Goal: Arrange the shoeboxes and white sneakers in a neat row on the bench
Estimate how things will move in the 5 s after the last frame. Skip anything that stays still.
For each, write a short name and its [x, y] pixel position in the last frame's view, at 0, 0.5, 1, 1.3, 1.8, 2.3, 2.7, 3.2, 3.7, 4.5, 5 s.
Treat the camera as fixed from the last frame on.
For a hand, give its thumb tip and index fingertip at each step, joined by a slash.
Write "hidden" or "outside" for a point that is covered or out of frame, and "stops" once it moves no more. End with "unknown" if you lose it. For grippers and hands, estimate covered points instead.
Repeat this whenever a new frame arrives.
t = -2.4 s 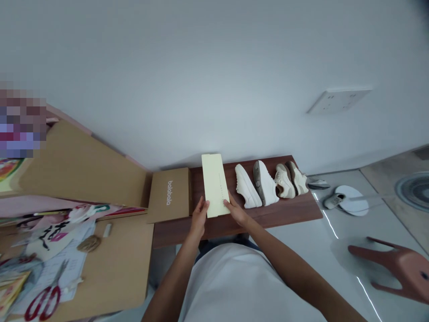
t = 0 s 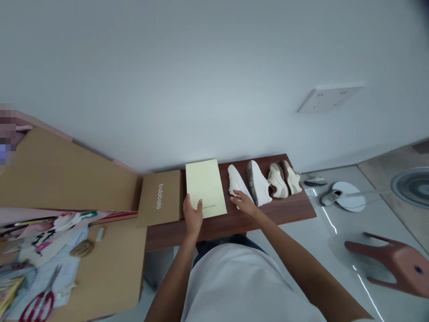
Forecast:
white sneaker: [239, 183] [242, 186] [241, 186] [239, 187] [239, 184] [235, 181] stops
white sneaker: [259, 183] [259, 183] [258, 183] [257, 183] [256, 181] [253, 177] [250, 177] stops
left hand: [202, 200]/[191, 194] [244, 200]/[235, 191] [246, 204]/[235, 196] [248, 205]/[240, 203] [248, 203]/[241, 197] [247, 200]/[244, 196] [242, 198]/[242, 196] [240, 197]/[241, 196] [242, 196]/[241, 194] [284, 196]/[280, 189] [281, 196]/[277, 193]
right hand: [230, 198]/[232, 191] [264, 190]/[265, 184] [266, 198]/[266, 189] [263, 205]/[263, 196] [262, 201]/[262, 196] [257, 197]/[257, 195] [255, 198]/[251, 195] [251, 196]/[248, 196] [250, 195]/[248, 193] [298, 194]/[299, 188] [293, 193]/[294, 186]

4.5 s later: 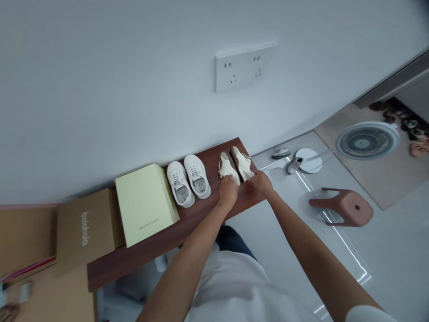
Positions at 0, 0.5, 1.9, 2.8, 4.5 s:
small cream sneaker: [228, 168] [228, 170] [221, 162] [221, 162] [220, 168]
small cream sneaker: [243, 164] [242, 164] [234, 155] [234, 155] [234, 161]
left hand: [236, 188]/[231, 181] [235, 187]/[231, 184] [228, 177]/[229, 172] [232, 177]/[230, 170] [51, 273]/[65, 263]
right hand: [250, 181]/[251, 174] [247, 180]/[247, 172] [239, 168]/[236, 165] [238, 168]/[236, 167] unknown

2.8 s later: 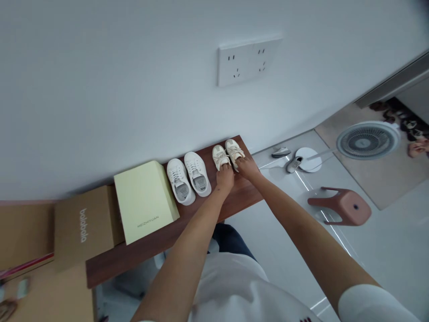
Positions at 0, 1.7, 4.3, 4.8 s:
pale yellow shoebox: [145, 200] [145, 200] [152, 208] [143, 208]
left hand: [232, 175]/[230, 168] [49, 270]/[63, 259] [127, 233]/[146, 226] [146, 242]/[135, 227]

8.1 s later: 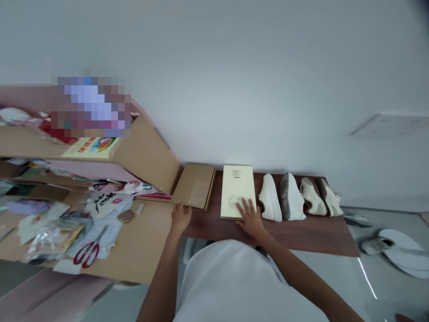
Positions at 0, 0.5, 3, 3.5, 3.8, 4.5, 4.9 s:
left hand: [188, 210]/[185, 203] [178, 206]/[175, 197] [183, 191]/[187, 191] [174, 192]/[181, 190] [174, 192]/[181, 189] [180, 195]/[184, 186] [181, 197]/[185, 189]
right hand: [237, 222]/[235, 206] [226, 219]/[233, 202] [204, 194]/[211, 190] [206, 192]/[209, 189] [204, 191]/[211, 187] [187, 194]/[197, 186] [189, 196]/[198, 188]

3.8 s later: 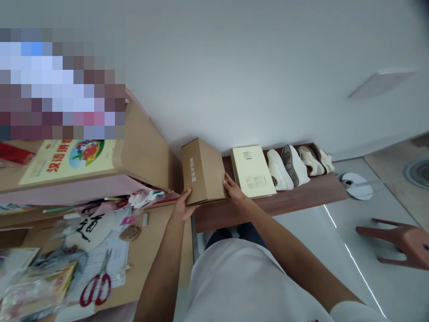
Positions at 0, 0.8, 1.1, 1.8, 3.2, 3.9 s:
brown balabala shoebox: [203, 172] [202, 174] [203, 176] [215, 175] [210, 175] [209, 175]
left hand: [191, 189]/[194, 184] [200, 190]/[197, 180] [201, 192]/[198, 183] [202, 185]/[203, 185] [198, 190]/[194, 185] [198, 189]/[194, 184]
right hand: [222, 180]/[224, 174] [208, 187]/[211, 177] [209, 188]/[212, 179] [228, 184]/[227, 172] [226, 186]/[224, 176] [224, 184]/[223, 175]

